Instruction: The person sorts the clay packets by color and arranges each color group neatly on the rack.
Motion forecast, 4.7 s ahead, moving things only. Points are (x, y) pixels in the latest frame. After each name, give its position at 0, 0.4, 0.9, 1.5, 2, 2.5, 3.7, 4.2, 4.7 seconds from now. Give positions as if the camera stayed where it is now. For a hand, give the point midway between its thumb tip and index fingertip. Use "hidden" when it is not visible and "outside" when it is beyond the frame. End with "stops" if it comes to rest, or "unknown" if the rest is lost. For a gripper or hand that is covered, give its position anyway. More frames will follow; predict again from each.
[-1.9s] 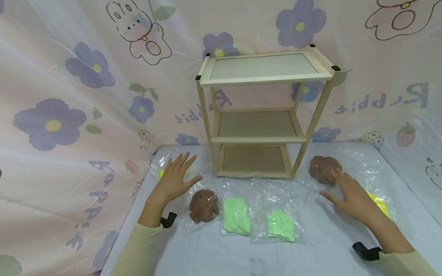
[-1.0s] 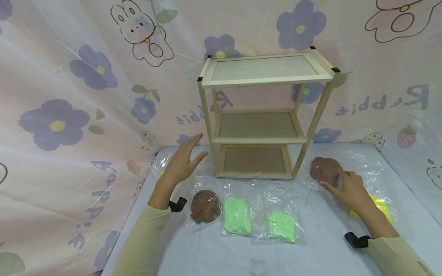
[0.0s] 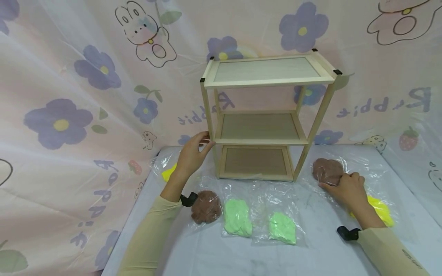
brown clay packet: (327, 171) (328, 170) (328, 170) (328, 169) (331, 162) (335, 153) (356, 124) (369, 112) (383, 93)
right hand: (335, 186) (336, 186) (337, 182) (340, 177) (342, 170) (347, 161) (370, 134) (384, 121) (399, 103)

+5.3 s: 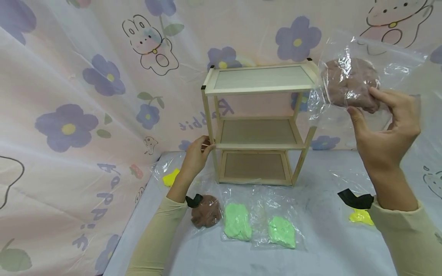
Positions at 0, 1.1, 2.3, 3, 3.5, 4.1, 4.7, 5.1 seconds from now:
brown clay packet: (351, 84) (291, 74) (246, 72) (235, 74) (233, 78) stops
right hand: (366, 93) (303, 84) (255, 74) (241, 76) (237, 80) (238, 80) (238, 80) (241, 77)

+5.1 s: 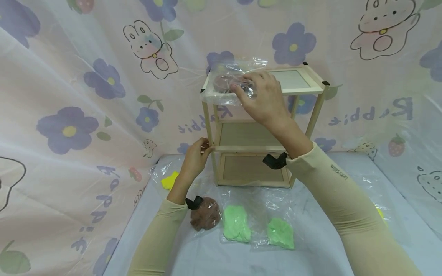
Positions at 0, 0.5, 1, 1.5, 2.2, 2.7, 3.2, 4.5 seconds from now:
left hand: (215, 146) (215, 145) (215, 146) (210, 161) (200, 188) (197, 202) (198, 216) (195, 220)
right hand: (240, 81) (255, 84) (279, 98) (307, 111) (319, 127) (310, 136) (308, 139) (307, 141)

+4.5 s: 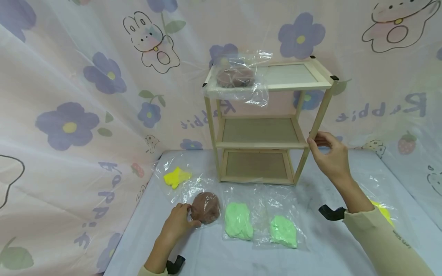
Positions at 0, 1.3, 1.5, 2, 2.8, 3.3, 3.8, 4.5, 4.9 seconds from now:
brown clay packet: (206, 208) (205, 202) (205, 200) (205, 200) (198, 188) (192, 172) (187, 147) (196, 104) (235, 88)
left hand: (197, 217) (195, 207) (197, 203) (197, 202) (189, 193) (180, 181) (171, 159) (177, 120) (215, 97)

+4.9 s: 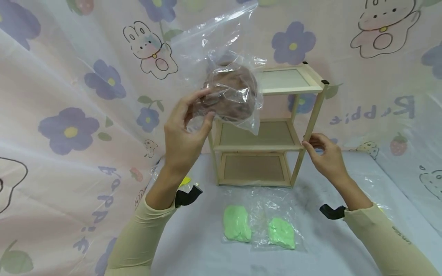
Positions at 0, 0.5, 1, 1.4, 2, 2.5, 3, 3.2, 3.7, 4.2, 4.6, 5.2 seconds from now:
brown clay packet: (230, 92) (254, 78) (269, 64) (275, 66) (280, 76) (285, 79) stops
left hand: (212, 101) (239, 80) (258, 60) (267, 60) (273, 68) (274, 81) (271, 66) (268, 64) (259, 72) (236, 88) (219, 101) (196, 128)

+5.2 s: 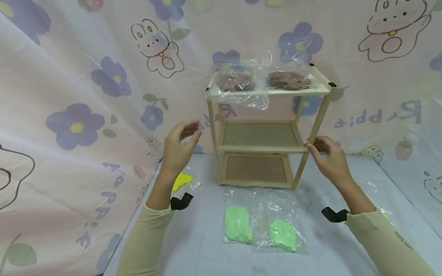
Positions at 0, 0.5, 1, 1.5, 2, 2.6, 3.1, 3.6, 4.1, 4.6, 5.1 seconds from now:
left hand: (201, 127) (193, 145) (181, 161) (177, 176) (173, 183) (173, 186) (173, 186) (174, 186) (176, 183) (176, 181) (177, 176)

